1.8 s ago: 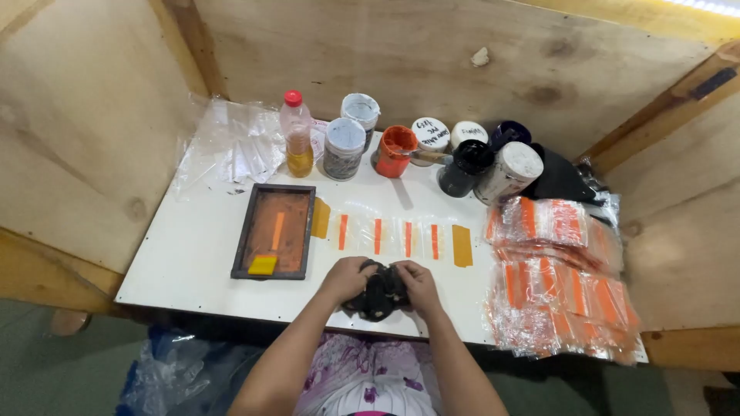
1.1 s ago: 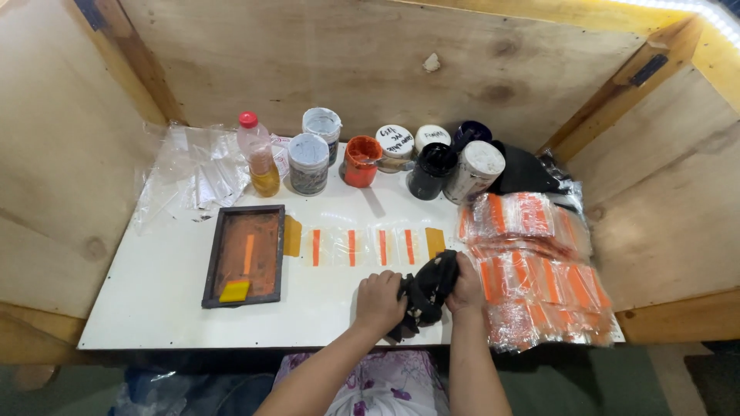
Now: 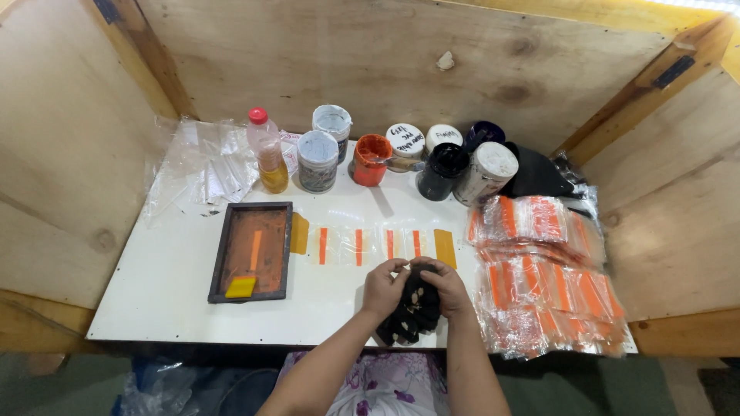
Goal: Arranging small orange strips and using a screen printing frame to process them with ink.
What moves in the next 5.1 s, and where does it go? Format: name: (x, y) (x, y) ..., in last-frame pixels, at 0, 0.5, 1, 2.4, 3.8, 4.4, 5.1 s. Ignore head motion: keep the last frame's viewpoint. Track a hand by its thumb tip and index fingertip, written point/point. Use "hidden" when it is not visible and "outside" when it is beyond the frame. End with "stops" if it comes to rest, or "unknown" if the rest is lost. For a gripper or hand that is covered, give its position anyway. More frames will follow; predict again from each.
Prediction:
black floral cloth: (413, 306) (433, 303) (429, 308) (425, 294) (456, 311) (451, 304) (446, 296)
left hand: (407, 272)/(408, 263) (419, 298)/(410, 283) (420, 301)/(407, 266) (416, 307)/(405, 269) (449, 307)/(429, 272) (449, 307)/(433, 273) (443, 305)/(431, 266)
right hand: (418, 272)/(422, 270) (444, 271)/(449, 252) (430, 278)/(418, 261) (411, 268)/(402, 261) (460, 284)/(452, 265) (448, 273)/(432, 274) (442, 262)/(423, 254)

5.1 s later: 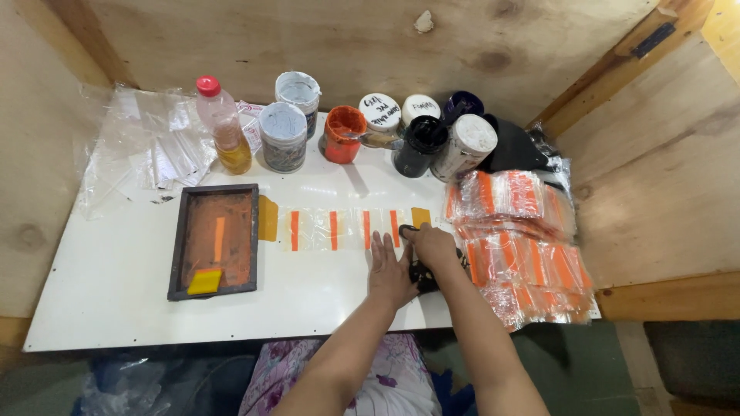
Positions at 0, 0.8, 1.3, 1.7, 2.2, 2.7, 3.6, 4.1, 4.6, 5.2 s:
black floral cloth: (424, 274) (417, 262) (408, 285) (374, 294) (384, 301) (379, 302) (373, 299) (372, 286) (370, 279) (349, 296)
left hand: (422, 284)/(409, 245) (409, 276)/(406, 239) (386, 260)/(386, 244) (354, 254)/(353, 255) (371, 280)/(372, 273) (372, 278)/(353, 247) (371, 280)/(351, 250) (357, 297)/(352, 250) (362, 281)/(353, 246) (328, 283)/(319, 251)
right hand: (420, 240)/(401, 232) (415, 213)/(407, 198) (414, 243)/(410, 241) (373, 260)/(372, 253) (369, 259)/(377, 255) (368, 257)/(354, 238) (359, 257)/(346, 249) (357, 245)/(344, 232) (361, 235)/(355, 211) (331, 253)/(316, 240)

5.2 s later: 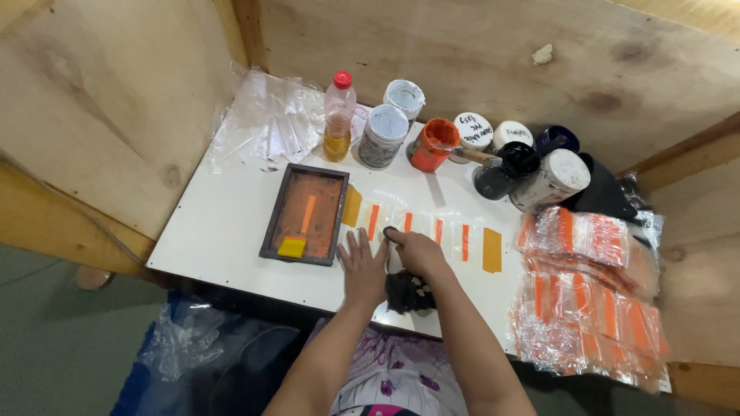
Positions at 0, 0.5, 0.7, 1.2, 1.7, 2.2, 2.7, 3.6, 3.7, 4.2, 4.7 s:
black floral cloth: (407, 290) (407, 292) (405, 292) (403, 282) (400, 276) (400, 277) (418, 307) (416, 294) (413, 294) (390, 283) (385, 280)
left hand: (391, 273)/(388, 241) (388, 277)/(385, 247) (384, 280)/(383, 247) (387, 285)/(385, 240) (391, 273)/(386, 238) (378, 268)/(382, 240) (390, 262)/(392, 245) (413, 249)/(410, 255) (394, 234)/(395, 237) (373, 236)/(353, 217) (369, 245)/(371, 234)
right hand: (399, 246)/(387, 231) (398, 257)/(376, 247) (397, 255)/(372, 243) (395, 236)/(377, 223) (396, 235)/(382, 219) (385, 236)/(371, 222) (414, 277)/(406, 264) (412, 252)/(410, 240) (402, 254)/(402, 245) (414, 255)/(415, 243) (495, 258)/(490, 248)

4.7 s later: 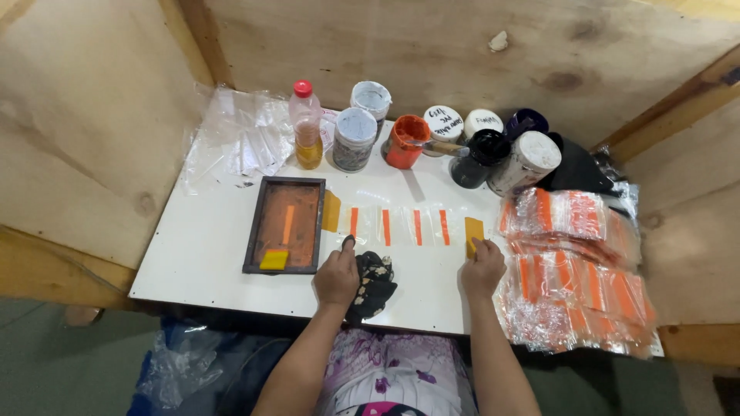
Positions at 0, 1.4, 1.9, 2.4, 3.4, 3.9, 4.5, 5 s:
black floral cloth: (370, 285) (344, 289) (338, 284) (336, 280) (334, 274) (322, 280) (436, 281) (422, 309)
left hand: (351, 253)/(352, 241) (336, 253)/(346, 239) (335, 244)/(341, 241) (332, 233)/(334, 224) (333, 220)/(338, 209) (340, 235)/(344, 217) (439, 288)/(436, 271) (431, 277)/(421, 248)
right hand: (479, 250)/(473, 240) (359, 263)/(346, 245) (353, 264)/(342, 247) (351, 264)/(344, 252) (349, 269)/(348, 259) (344, 268)/(354, 266) (490, 238)/(481, 245) (424, 240)/(426, 233)

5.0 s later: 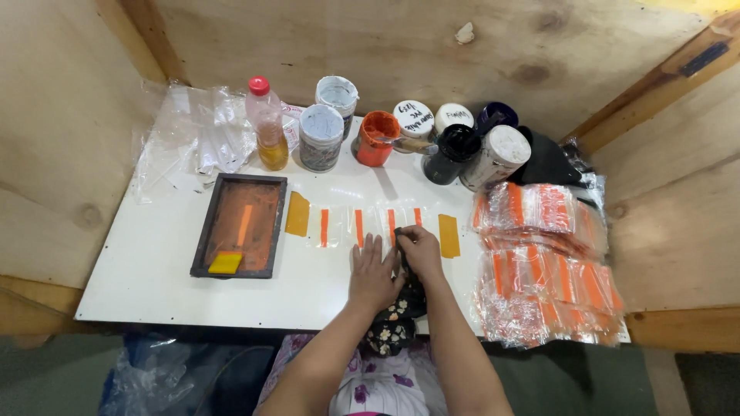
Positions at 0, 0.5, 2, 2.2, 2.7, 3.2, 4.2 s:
left hand: (406, 276)/(395, 247) (406, 282)/(395, 253) (403, 276)/(389, 246) (401, 275)/(387, 246) (391, 266)/(387, 247) (414, 269)/(399, 237) (423, 282)/(415, 249)
right hand: (399, 238)/(401, 230) (402, 243)/(395, 233) (385, 255)/(380, 234) (383, 247)/(378, 228) (379, 228)/(376, 209) (433, 255)/(437, 231) (433, 251)/(433, 235)

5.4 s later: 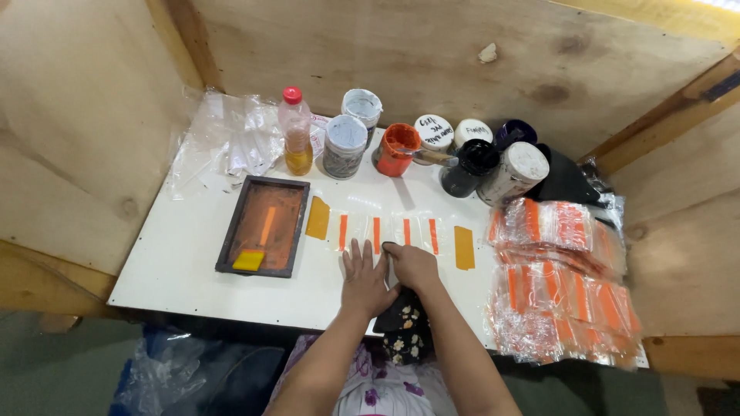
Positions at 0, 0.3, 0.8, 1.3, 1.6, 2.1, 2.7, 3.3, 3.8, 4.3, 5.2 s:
black floral cloth: (404, 325) (402, 327) (404, 329) (408, 328) (408, 325) (407, 322) (399, 323) (397, 314) (396, 303) (407, 321) (394, 320)
left hand: (403, 287)/(385, 253) (404, 287)/(385, 252) (405, 290)/(388, 256) (403, 291)/(387, 257) (400, 292)/(387, 257) (398, 289)/(386, 250) (395, 287)/(377, 254) (394, 287)/(378, 256) (382, 282)/(378, 255) (399, 287)/(389, 253) (376, 285)/(355, 255)
right hand: (393, 253)/(381, 247) (398, 260)/(377, 249) (398, 256)/(380, 244) (396, 252)/(383, 237) (399, 244)/(383, 229) (397, 235)/(392, 218) (370, 264)/(368, 245) (369, 250)/(367, 230) (369, 232)/(367, 211) (392, 264)/(393, 236) (367, 264)/(346, 256)

